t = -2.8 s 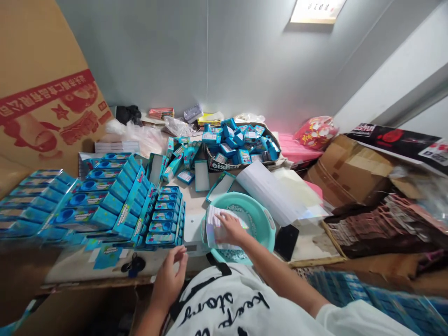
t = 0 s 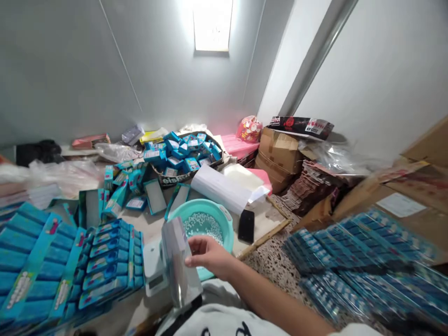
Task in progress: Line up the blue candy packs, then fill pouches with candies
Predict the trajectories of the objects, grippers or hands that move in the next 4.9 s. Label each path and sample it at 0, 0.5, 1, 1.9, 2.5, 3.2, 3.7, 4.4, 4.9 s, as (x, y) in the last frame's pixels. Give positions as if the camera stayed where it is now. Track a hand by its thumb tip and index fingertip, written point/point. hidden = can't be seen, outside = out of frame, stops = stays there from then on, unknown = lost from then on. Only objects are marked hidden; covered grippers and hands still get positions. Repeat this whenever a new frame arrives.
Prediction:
holographic sticker sheet: (179, 262) (179, 230) (159, 248) (134, 293) outside (71, 317) (63, 325) (80, 323) (165, 239)
right hand: (188, 267)/(186, 251) (193, 226)/(188, 224) (170, 241)/(170, 212) (152, 280)/(152, 284) (147, 287)/(148, 292) (148, 262)/(150, 270) (146, 261)/(148, 269) (148, 258)/(154, 265) (192, 223)/(197, 226)

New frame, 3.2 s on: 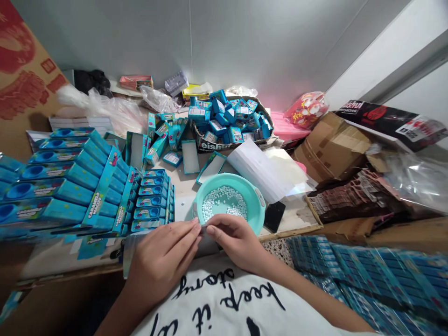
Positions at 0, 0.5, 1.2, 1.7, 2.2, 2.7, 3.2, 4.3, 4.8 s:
holographic sticker sheet: (137, 250) (130, 254) (140, 254) (200, 201) (212, 197) (212, 197) (212, 197) (214, 201) (170, 195)
small sticker strip: hidden hidden hidden (143, 239) (150, 236) (151, 211) (154, 213) hidden hidden
left hand: (192, 242)/(202, 229) (190, 239)/(198, 226) (200, 251)/(207, 245) (148, 240)/(132, 243) (145, 235)/(131, 231) (146, 209)/(144, 215) (144, 212)/(147, 213) (192, 229)/(187, 221) unknown
right hand: (207, 228)/(204, 234) (205, 226)/(202, 233) (207, 224)/(207, 230) (233, 197)/(234, 201) (177, 233)/(172, 213) (159, 215)/(160, 207) (156, 213)/(166, 207) (221, 196)/(222, 190) (213, 207)/(205, 205)

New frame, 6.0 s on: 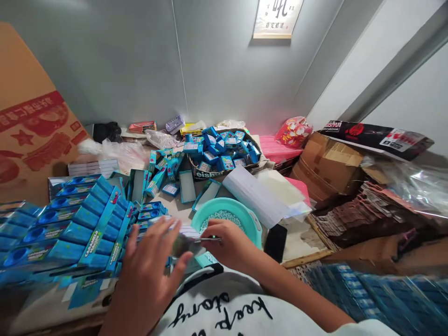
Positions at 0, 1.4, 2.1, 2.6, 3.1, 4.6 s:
holographic sticker sheet: (183, 239) (146, 280) (139, 278) (141, 280) (167, 263) (213, 237)
left hand: (180, 252)/(179, 229) (189, 262)/(192, 247) (181, 265)/(191, 251) (189, 272)/(194, 258) (194, 277)/(202, 274) (157, 241)/(153, 241)
right hand: (204, 242)/(201, 248) (198, 247)/(192, 254) (193, 251)/(187, 253) (195, 252)/(190, 255) (205, 240)/(203, 239) (237, 229)/(239, 220)

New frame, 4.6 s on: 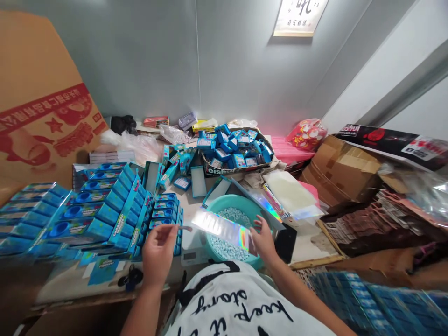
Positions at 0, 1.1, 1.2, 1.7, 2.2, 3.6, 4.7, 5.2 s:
holographic sticker sheet: (224, 231) (216, 222) (216, 222) (216, 222) (203, 222) (213, 240) (230, 219) (230, 219)
small sticker strip: (183, 228) (166, 220) (166, 220) hidden hidden hidden hidden hidden
left hand: (178, 228)/(173, 228) (160, 219)/(160, 215) (160, 219)/(159, 214) (157, 224)/(160, 215) (171, 253)/(177, 244) (206, 237)/(222, 221) (168, 208)/(165, 209) (165, 207)/(167, 206)
right hand: (251, 225)/(252, 216) (172, 221)/(171, 206) (171, 221)/(172, 206) (180, 218)/(181, 216) (221, 215)/(214, 218) (229, 226)/(224, 224) (172, 208)/(171, 210) (176, 210)/(177, 208)

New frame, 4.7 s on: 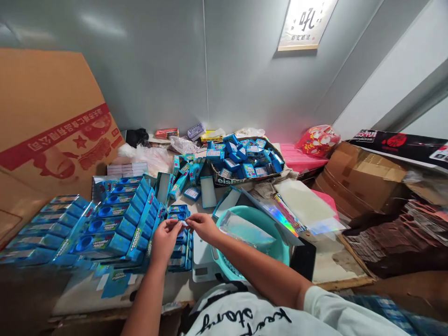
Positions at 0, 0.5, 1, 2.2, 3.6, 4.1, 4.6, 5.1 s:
holographic sticker sheet: (246, 231) (246, 231) (246, 231) (224, 269) (252, 254) (251, 256) (239, 236) (232, 231)
small sticker strip: hidden hidden hidden hidden hidden hidden (246, 248) (206, 235)
left hand: (182, 221)/(178, 221) (178, 219)/(179, 218) (170, 223)/(174, 216) (221, 266)/(227, 253) (240, 253)/(250, 237) (240, 256)/(251, 243) (239, 261)/(244, 261) (200, 231)/(191, 233)
right hand: (185, 220)/(184, 222) (188, 222)/(188, 219) (204, 225)/(200, 221) (243, 264)/(239, 231) (259, 240)/(252, 237) (257, 243)/(250, 243) (259, 229)/(254, 225) (257, 230)/(262, 238)

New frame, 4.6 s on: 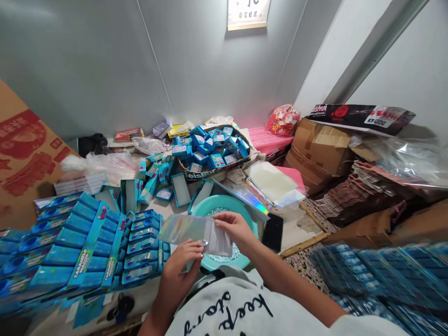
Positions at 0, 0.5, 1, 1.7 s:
holographic sticker sheet: (196, 233) (196, 228) (221, 241) (219, 222)
small sticker strip: (204, 244) (156, 242) (142, 246) (144, 219)
left hand: (196, 258)/(201, 258) (145, 241)/(141, 245) (134, 243)/(128, 247) (139, 217)/(139, 220)
right hand: (213, 222)/(212, 219) (219, 221)/(224, 227) (233, 235)/(233, 234) (147, 219)/(149, 219)

